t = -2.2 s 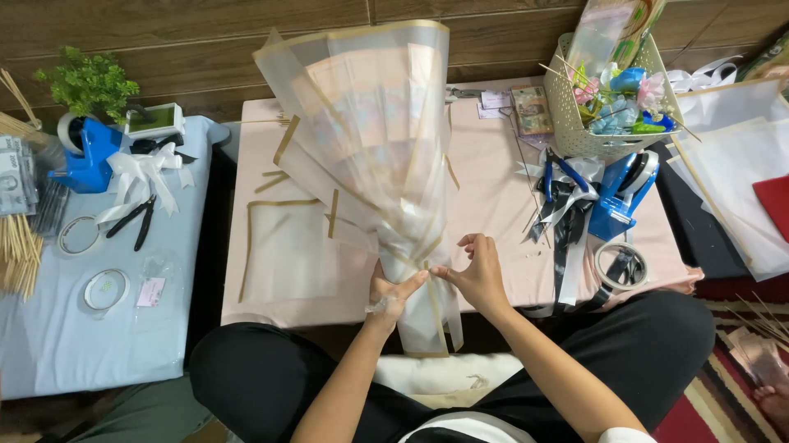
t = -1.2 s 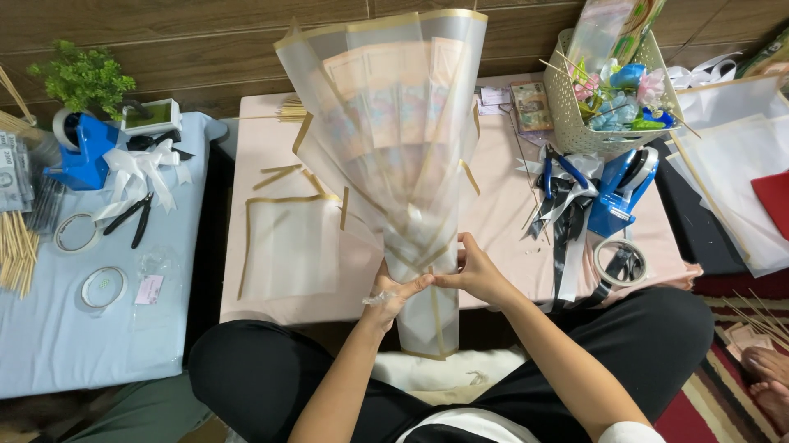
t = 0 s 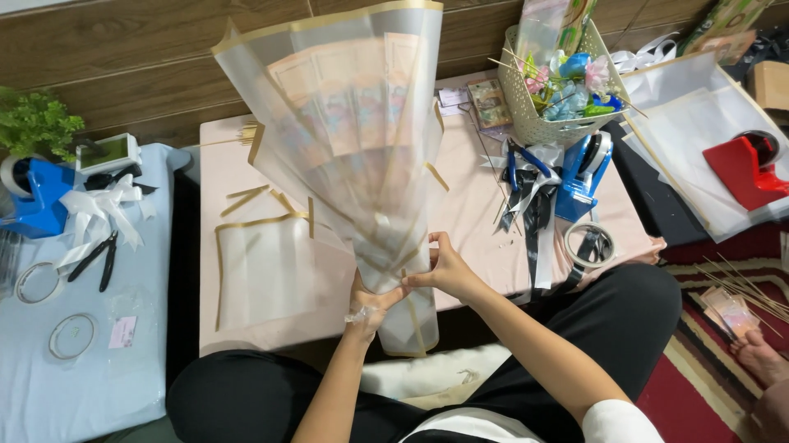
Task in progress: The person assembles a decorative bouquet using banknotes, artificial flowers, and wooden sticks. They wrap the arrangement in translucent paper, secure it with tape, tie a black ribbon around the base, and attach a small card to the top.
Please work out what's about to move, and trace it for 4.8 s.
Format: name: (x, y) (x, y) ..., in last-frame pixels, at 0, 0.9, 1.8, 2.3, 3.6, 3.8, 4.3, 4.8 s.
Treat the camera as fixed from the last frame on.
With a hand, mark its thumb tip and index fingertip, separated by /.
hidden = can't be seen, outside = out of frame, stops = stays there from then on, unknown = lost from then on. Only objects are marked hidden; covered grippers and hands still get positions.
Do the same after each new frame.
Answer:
strip of clear tape: hidden (591, 184) (581, 200) (544, 216) (400, 263) stops
left hand: (427, 285)/(386, 252) (403, 284)/(388, 261) (403, 282)/(382, 253) (414, 294)/(377, 270) (412, 288)/(379, 259) (411, 286)/(378, 259) (410, 287)/(380, 262) (411, 283)/(374, 254)
right hand: (405, 286)/(422, 246) (594, 188)/(586, 197) (573, 206)/(577, 203) (543, 215)/(543, 212) (407, 275)/(411, 272) (406, 276)/(409, 261) (403, 274)/(408, 259) (401, 263)/(416, 244)

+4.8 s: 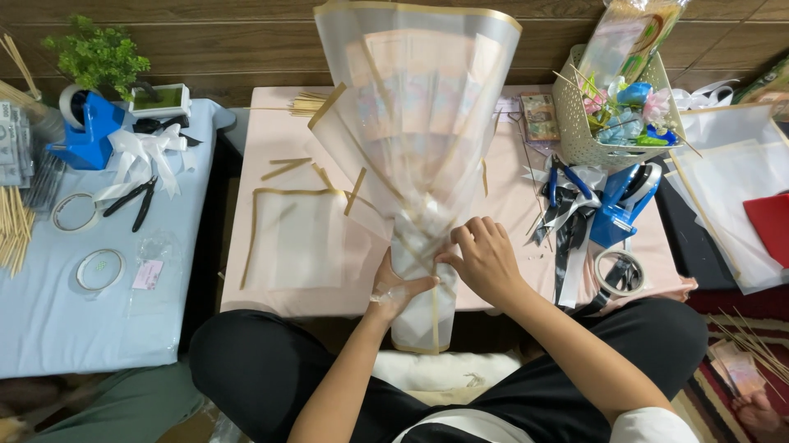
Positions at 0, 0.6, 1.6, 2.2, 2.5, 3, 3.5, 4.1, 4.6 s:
banknote and flower bouquet in translucent wrap: (415, 162) (389, 161) (383, 159) (380, 160) (381, 161) (375, 155) (373, 156) (374, 153) (468, 125)
strip of clear tape: hidden hidden (623, 228) (572, 239) (481, 277) (436, 275) (432, 278) (431, 272) hidden
left hand: (451, 276)/(414, 242) (451, 270)/(406, 237) (442, 271)/(402, 242) (445, 267)/(401, 236) (441, 268)/(396, 237) (445, 257)/(393, 229) (440, 261)/(391, 233) (437, 264)/(390, 236) (433, 251)/(426, 241)
right hand: (439, 256)/(458, 240) (637, 221)/(640, 223) (613, 229)/(616, 234) (568, 244)/(568, 240) (476, 282)/(477, 278) (432, 286)/(443, 261) (428, 284)/(437, 282) (434, 288)/(434, 281) (439, 279)/(454, 237)

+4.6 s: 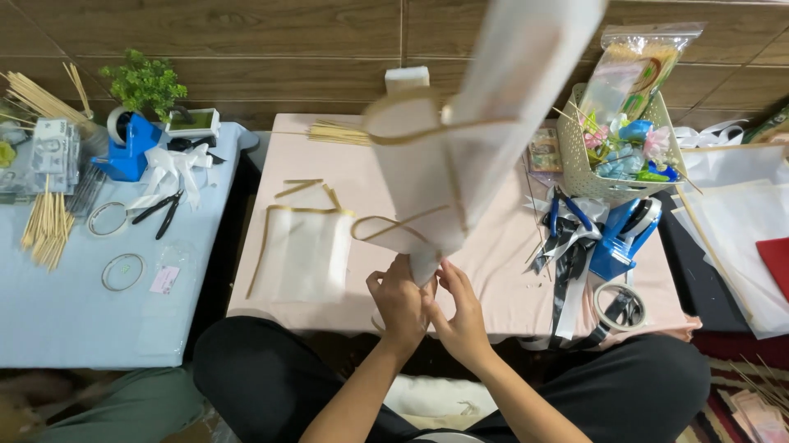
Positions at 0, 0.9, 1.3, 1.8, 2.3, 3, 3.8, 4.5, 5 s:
banknote and flower bouquet in translucent wrap: (462, 154) (467, 235) (475, 236) stops
gold-edged translucent wrapping sheet: (301, 255) (301, 255) (309, 253) (307, 246) (382, 265) (454, 288) (480, 282) stops
left hand: (424, 270)/(417, 260) (477, 330)/(453, 292) (286, 255)/(262, 252) (283, 253)/(269, 246) (364, 282)/(353, 271) (427, 301)/(410, 294) (468, 292)/(447, 274) (463, 285)/(457, 282) (464, 285)/(462, 270)
right hand: (427, 297)/(443, 258) (477, 291)/(474, 286) (485, 287)/(503, 274) (485, 287)/(516, 273) (455, 298)/(442, 273) (486, 296)/(484, 277) (486, 289)/(503, 259) (484, 282)/(478, 274) (480, 283)/(475, 277)

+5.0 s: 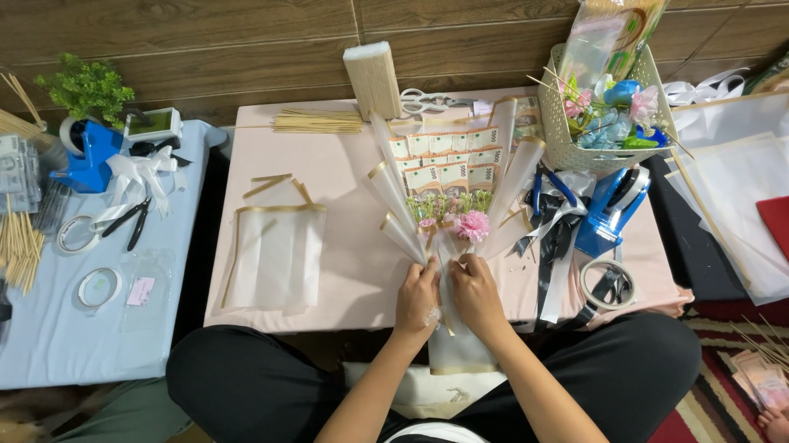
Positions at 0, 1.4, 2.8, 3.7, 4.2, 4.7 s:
gold-edged translucent wrapping sheet: (275, 257) (283, 256) (484, 267) (462, 271) stops
left hand: (437, 276)/(436, 260) (260, 256)/(228, 257) (447, 270)/(442, 260) (439, 255)/(435, 253) (455, 276)/(448, 276) (446, 271)/(442, 263)
right hand: (456, 272)/(450, 265) (442, 277)/(438, 266) (462, 274)/(456, 264) (470, 270)/(475, 273) (462, 277)/(469, 267) (458, 279)/(472, 247)

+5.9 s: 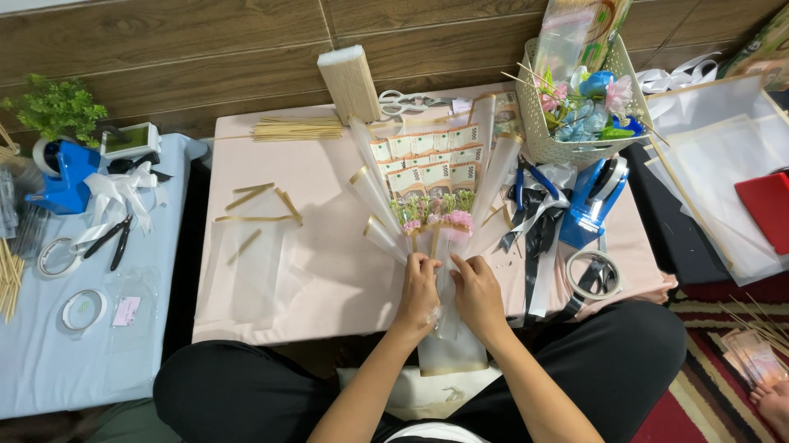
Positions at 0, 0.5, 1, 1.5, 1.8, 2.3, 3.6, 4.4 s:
gold-edged translucent wrapping sheet: (251, 271) (251, 271) (251, 271) (251, 271) (251, 271) (248, 267) (256, 265) (434, 275)
left hand: (434, 275)/(439, 269) (436, 278)/(437, 269) (439, 282)/(440, 273) (425, 304)/(434, 277) (243, 253)/(217, 247) (230, 267)/(216, 271) (279, 265)/(248, 251) (455, 281)/(420, 266)
right hand: (456, 270)/(454, 257) (459, 268)/(455, 260) (453, 277)/(444, 272) (446, 289)/(439, 271) (443, 287)/(439, 269) (446, 285)/(440, 270) (445, 285)/(438, 269) (444, 291)/(446, 296)

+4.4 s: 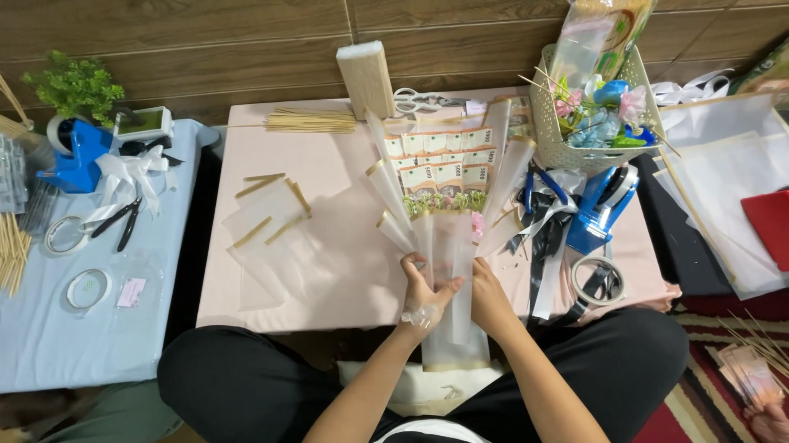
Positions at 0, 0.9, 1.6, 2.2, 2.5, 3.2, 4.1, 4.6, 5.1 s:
left hand: (463, 278)/(428, 262) (455, 282)/(434, 270) (440, 278)/(439, 267) (440, 277)/(439, 272) (442, 277)/(438, 273) (450, 277)/(444, 270) (446, 273)/(411, 268) (450, 276)/(445, 278) (460, 290)/(455, 273)
right hand: (452, 288)/(453, 292) (461, 273)/(471, 250) (458, 272)/(460, 270) (459, 271)/(460, 264) (458, 273)/(456, 273) (460, 277)/(454, 271) (460, 280)/(460, 268) stops

